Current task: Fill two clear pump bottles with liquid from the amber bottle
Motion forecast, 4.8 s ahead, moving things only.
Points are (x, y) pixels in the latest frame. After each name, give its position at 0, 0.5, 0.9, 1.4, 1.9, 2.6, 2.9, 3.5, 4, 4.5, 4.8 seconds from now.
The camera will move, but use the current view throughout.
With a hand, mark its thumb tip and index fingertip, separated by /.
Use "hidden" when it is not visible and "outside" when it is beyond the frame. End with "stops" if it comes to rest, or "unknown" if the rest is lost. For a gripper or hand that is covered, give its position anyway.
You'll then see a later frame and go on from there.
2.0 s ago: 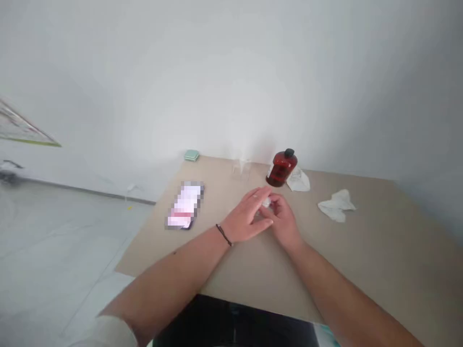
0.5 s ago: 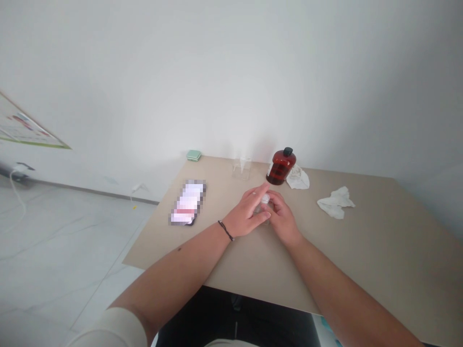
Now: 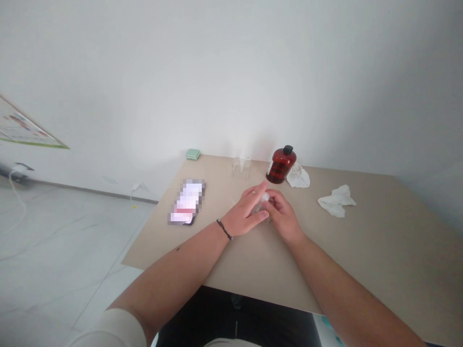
left hand: (269, 215)/(269, 182) (269, 216)/(269, 183) (270, 217)/(269, 183) (270, 221)/(268, 183) (272, 220)/(274, 194) stops

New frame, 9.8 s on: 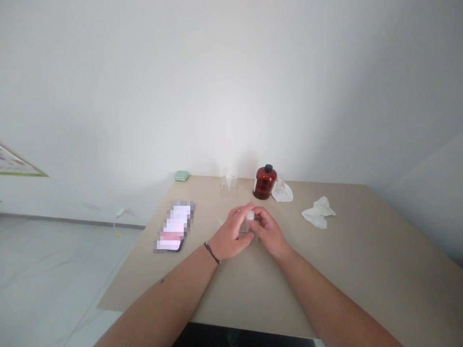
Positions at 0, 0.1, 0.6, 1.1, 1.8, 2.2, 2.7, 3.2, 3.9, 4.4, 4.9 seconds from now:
white pump head with tube: (250, 216) (250, 215) (250, 216) (250, 215) (250, 215) (254, 210) (258, 209) (268, 210) (280, 207) stops
left hand: (249, 234)/(255, 205) (250, 234)/(255, 204) (250, 234)/(255, 205) (249, 234)/(255, 205) (249, 234)/(255, 205) (252, 237)/(250, 203) (256, 242)/(243, 198) (256, 243)/(246, 200) stops
right hand: (248, 220)/(249, 215) (250, 220)/(247, 216) (250, 220)/(247, 215) (249, 220)/(249, 215) (247, 222)/(248, 214) (254, 215)/(250, 208) (256, 214)/(257, 208) (265, 214)/(266, 207) (275, 210)/(277, 205) stops

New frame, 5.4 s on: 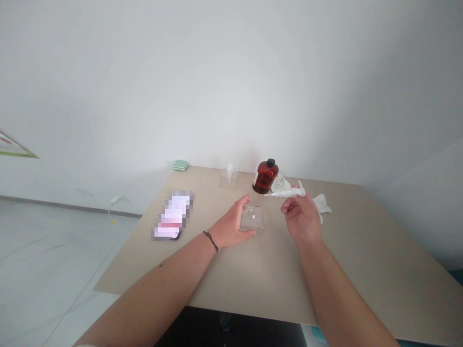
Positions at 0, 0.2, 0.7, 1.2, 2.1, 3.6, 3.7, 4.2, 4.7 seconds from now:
white pump head with tube: (295, 192) (298, 190) (289, 195) (284, 194) (287, 189) hidden hidden hidden hidden
clear square bottle with white pump: (229, 177) (229, 177) (229, 177) (229, 177) (229, 177) (227, 178) (227, 178) (224, 164) (237, 179)
left hand: (255, 234)/(249, 194) (255, 234)/(249, 195) (254, 234)/(249, 195) (254, 235)/(250, 197) (254, 234)/(250, 196) (242, 204)/(232, 186) (248, 210)/(236, 188) (257, 232)/(245, 193) (255, 230)/(245, 195)
right hand: (294, 195)/(294, 190) (295, 194)/(298, 186) (284, 194)/(282, 194) (280, 195)/(282, 190) (286, 193)/(288, 185) (228, 170)/(228, 168) (229, 170)/(228, 168) (229, 154)/(229, 152) (241, 167)/(240, 164)

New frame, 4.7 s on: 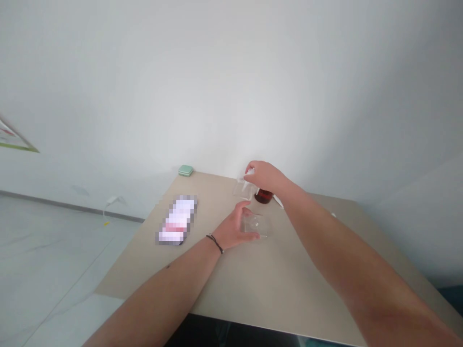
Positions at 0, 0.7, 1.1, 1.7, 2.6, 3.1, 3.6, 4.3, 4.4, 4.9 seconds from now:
clear square bottle: (255, 226) (256, 226) (256, 225) (252, 223) (256, 215) (250, 216) (259, 215) (259, 210) stops
amber bottle: (265, 192) (265, 192) (267, 186) (273, 183) (259, 252) (258, 250) (263, 258) stops
black bottle cap: (275, 174) (275, 174) hidden hidden (266, 240) (262, 236) (266, 242) stops
left hand: (260, 239)/(250, 204) (261, 246)/(253, 205) (260, 245)/(252, 204) (257, 238)/(248, 202) (269, 279)/(262, 225) (245, 231)/(240, 197) (248, 222)/(246, 195) (241, 194)/(237, 168) (243, 193)/(239, 169) (248, 191)/(246, 169)
right hand: (248, 177)/(247, 174) (240, 181)/(238, 179) (265, 165)/(267, 163) (279, 165)/(281, 167) (261, 234)/(263, 237) (257, 230)/(259, 233) (261, 236)/(263, 241) stops

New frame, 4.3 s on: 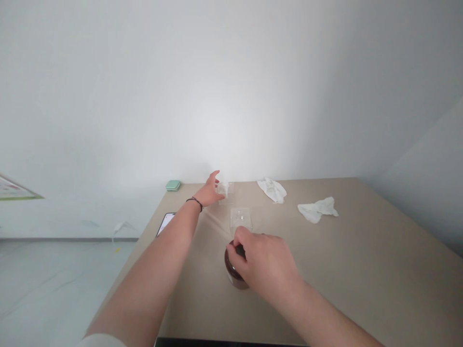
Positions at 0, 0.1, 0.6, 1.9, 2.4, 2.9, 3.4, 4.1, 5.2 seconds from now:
clear square bottle with white pump: (224, 190) (225, 190) (234, 185) stops
amber bottle: (237, 266) (237, 266) (239, 264) (239, 264) (233, 250) stops
black bottle cap: (240, 251) (240, 251) (241, 249) (242, 246) (233, 236) (232, 237) (231, 236) (264, 199) (268, 225)
left hand: (226, 198)/(218, 172) (228, 197)/(220, 172) (235, 193)/(228, 170) (214, 218)/(217, 198) (247, 265)/(236, 225) unknown
right hand: (237, 244)/(239, 247) (236, 245)/(239, 248) (236, 244)/(239, 248) (233, 240)/(238, 242) (226, 232)/(232, 231) (224, 238)/(225, 227) (222, 239)/(221, 217) (255, 203)/(258, 200) (263, 224)/(260, 223)

